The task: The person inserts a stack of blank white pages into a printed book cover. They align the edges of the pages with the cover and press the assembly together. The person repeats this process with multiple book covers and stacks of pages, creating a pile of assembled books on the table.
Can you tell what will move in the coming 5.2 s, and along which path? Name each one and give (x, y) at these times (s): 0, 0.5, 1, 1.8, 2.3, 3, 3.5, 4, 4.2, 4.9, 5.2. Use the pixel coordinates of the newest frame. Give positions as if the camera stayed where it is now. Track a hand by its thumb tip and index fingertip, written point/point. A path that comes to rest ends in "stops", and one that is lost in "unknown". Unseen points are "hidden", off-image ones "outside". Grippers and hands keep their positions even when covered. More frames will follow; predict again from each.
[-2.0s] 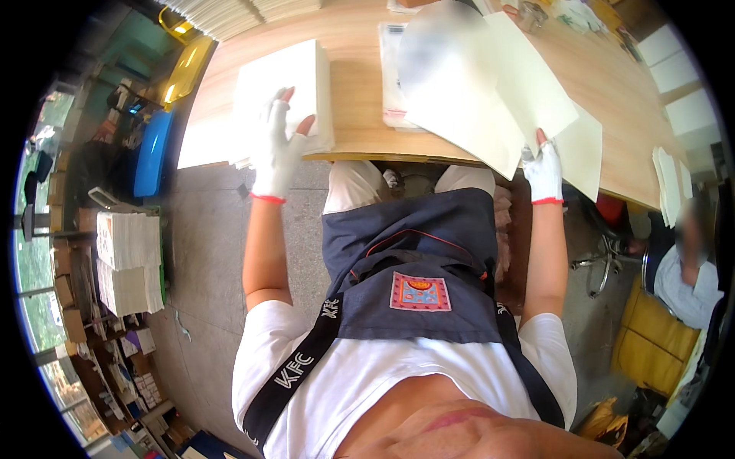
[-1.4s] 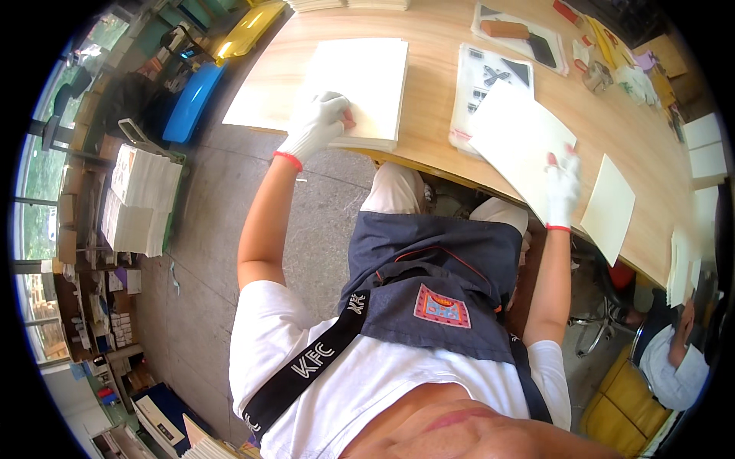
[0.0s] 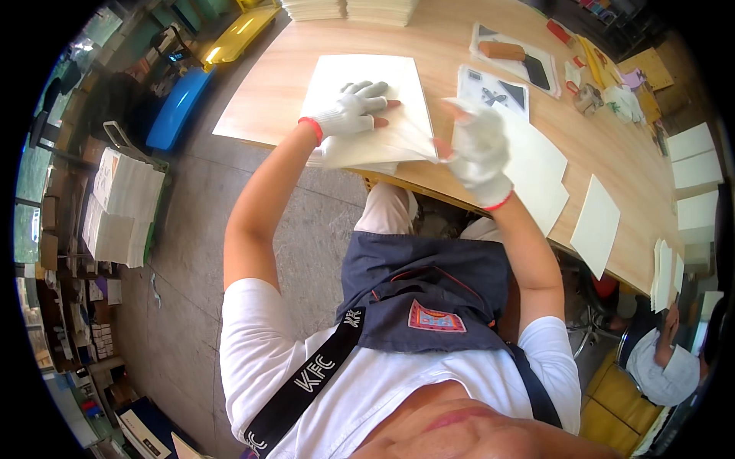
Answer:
cream paper sheets: (528, 145) (528, 145) (528, 145) (540, 158) (550, 170) (460, 221) (455, 216) (455, 214) (447, 212) (439, 215) (421, 189)
clear plastic sleeve with paper: (367, 109) (367, 108) (372, 104) (387, 120) (380, 122) (383, 116) (383, 116) (383, 117) (381, 118) (378, 116) (375, 115)
left hand: (378, 120)/(392, 103) (371, 115)/(383, 96) (361, 114)/(379, 94) (383, 165)/(388, 138) (362, 176)/(358, 174) (366, 176)/(361, 175) (363, 181)/(364, 176) (363, 185)/(362, 175) (363, 187)/(361, 178) (367, 193)/(358, 186) (378, 190)/(375, 176)
right hand: (425, 146)/(435, 121) (385, 186)/(387, 179) (377, 142)/(380, 141) (555, 166)/(574, 163) (592, 189)/(588, 182) (526, 229)/(520, 217) (513, 246)/(513, 231) (512, 251)/(511, 239) (503, 249)/(503, 236) (495, 257)/(493, 242) (475, 231)/(470, 216)

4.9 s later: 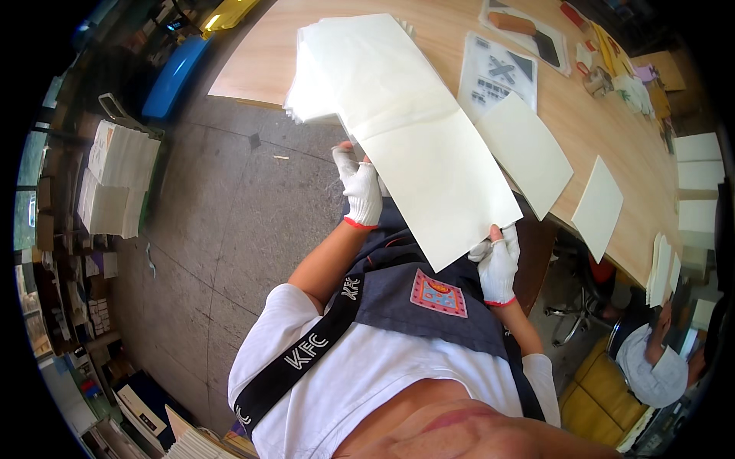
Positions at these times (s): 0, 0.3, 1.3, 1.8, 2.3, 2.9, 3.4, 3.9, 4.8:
cream paper sheets: (439, 178) (421, 149) (364, 74) (353, 85) (354, 84) (352, 78) (350, 60) (351, 59) (366, 59)
clear plastic sleeve with paper: (379, 75) (376, 73) (364, 78) (353, 90) (354, 89) (352, 78) (350, 60) (351, 59) (366, 59)
left hand: (365, 153)/(356, 145) (376, 150)/(374, 136) (371, 152)/(371, 152) (310, 170)/(318, 151) (316, 161)/(307, 158) (308, 135)/(301, 137) (304, 89)/(299, 72) (309, 45)/(305, 42) (288, 64)/(265, 38)
right hand: (495, 226)/(493, 211) (476, 198)/(471, 182) (403, 124)/(386, 107) (454, 151)/(434, 111) (412, 143)/(412, 138) (415, 118)/(425, 123) (395, 92)/(401, 104) (382, 69)/(411, 51) (482, 160)/(484, 146)

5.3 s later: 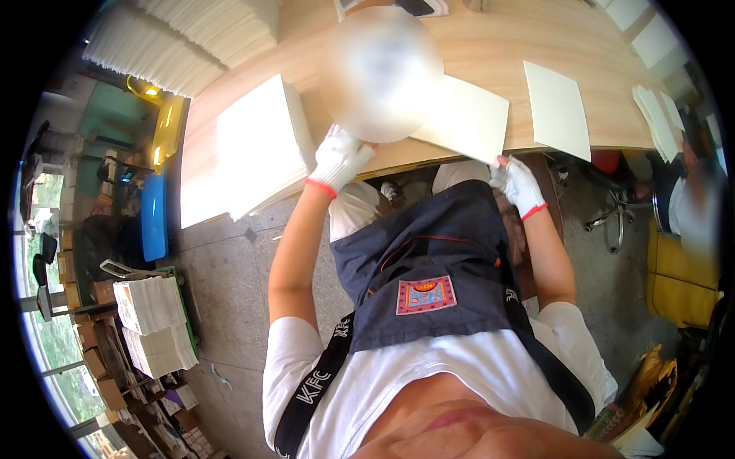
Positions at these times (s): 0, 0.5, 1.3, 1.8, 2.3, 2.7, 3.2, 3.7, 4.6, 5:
cream paper sheets: (462, 117) (475, 139) (459, 147) (451, 159) (408, 115) (402, 119) (400, 126) (400, 124) (359, 115) (257, 144)
printed clear plastic sleeve: hidden hidden (392, 72) (387, 93) (410, 120) (405, 125) (403, 132) (402, 130) (359, 115) (257, 144)
left hand: (367, 141)/(360, 122) (380, 118)/(376, 105) (370, 118)/(381, 108) (408, 137)/(421, 127) (427, 186)/(430, 183) (389, 193)/(393, 194) (378, 202)/(383, 207) (385, 197)/(385, 193) (337, 181)/(327, 174) (238, 190)/(229, 179)
right hand: (501, 159)/(496, 161) (514, 163)/(508, 149) (497, 186)/(494, 174) (495, 203)/(487, 191) (447, 165)/(435, 161) (408, 194)/(409, 188) (500, 176)/(497, 179) (469, 177)/(463, 162) (431, 151)/(424, 154) (300, 143)/(320, 153)

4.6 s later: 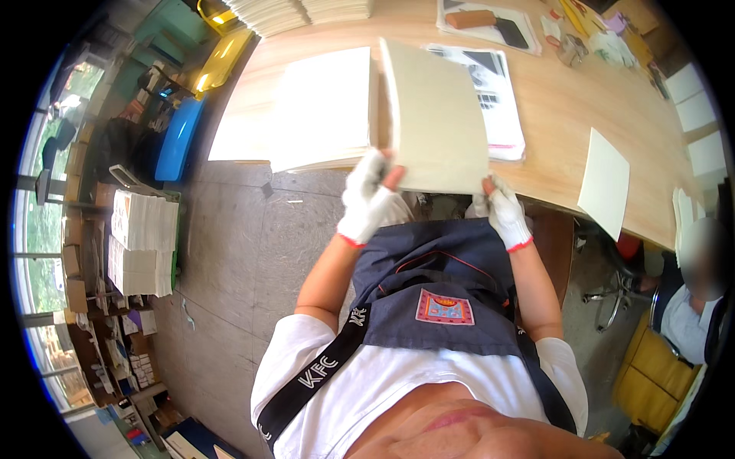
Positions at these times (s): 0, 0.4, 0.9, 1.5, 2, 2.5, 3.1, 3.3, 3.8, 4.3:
cream paper sheets: (436, 117) (323, 103) (334, 110) (330, 104) stops
cream paper sheets: (604, 182) (604, 182) (604, 182) (604, 182) (608, 178) (510, 206) (514, 184) (517, 186) (507, 193) (489, 139)
printed clear plastic sleeve: (436, 117) (323, 103) (334, 110) (330, 104) stops
printed clear plastic sleeve: (494, 98) (494, 98) (494, 98) (494, 98) (479, 99) (478, 97) (484, 93) (486, 93) (480, 118) (490, 146)
left hand: (394, 171)/(385, 161) (284, 142)/(278, 127) (280, 141)/(282, 127) (346, 206)/(342, 188) (451, 140)/(453, 124) (433, 127)/(443, 119) (444, 131)/(465, 124) (455, 148)/(455, 127) (479, 204)/(484, 193) (457, 205)/(459, 206)
right hand: (485, 176)/(477, 177) (367, 120)/(381, 137) (367, 52)/(374, 57) (588, 225)/(576, 222) (610, 212)/(610, 211) (559, 229)/(551, 217) (536, 226)/(536, 217) (538, 233)/(535, 222) (525, 239)/(519, 228) (497, 210)/(485, 202)

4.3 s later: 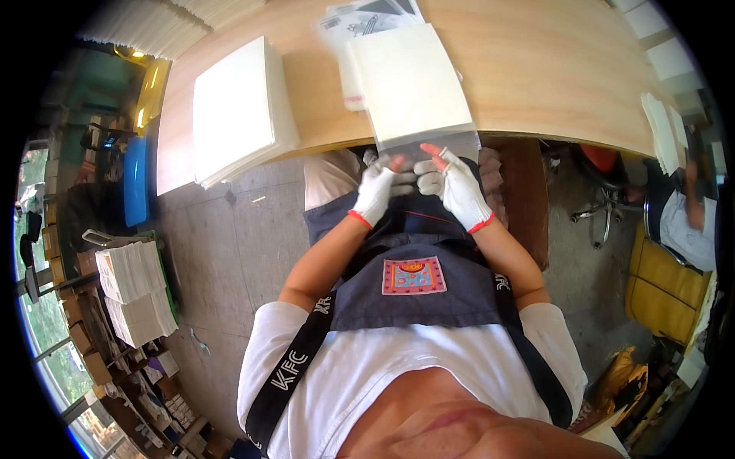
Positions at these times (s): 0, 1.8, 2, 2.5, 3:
cream paper sheets: (409, 83) (406, 87) (401, 97) (402, 98) (228, 82)
printed clear plastic sleeve: (411, 90) (406, 94) (400, 97) (403, 98) (226, 82)
left hand: (397, 159)/(401, 159) (379, 156)/(377, 152) (366, 156)/(357, 161) (369, 140)/(367, 143) (189, 153)/(197, 143)
right hand: (439, 153)/(424, 148) (458, 149)/(454, 134) (447, 144)/(456, 146) (473, 131)/(462, 144) (312, 98)/(313, 108)

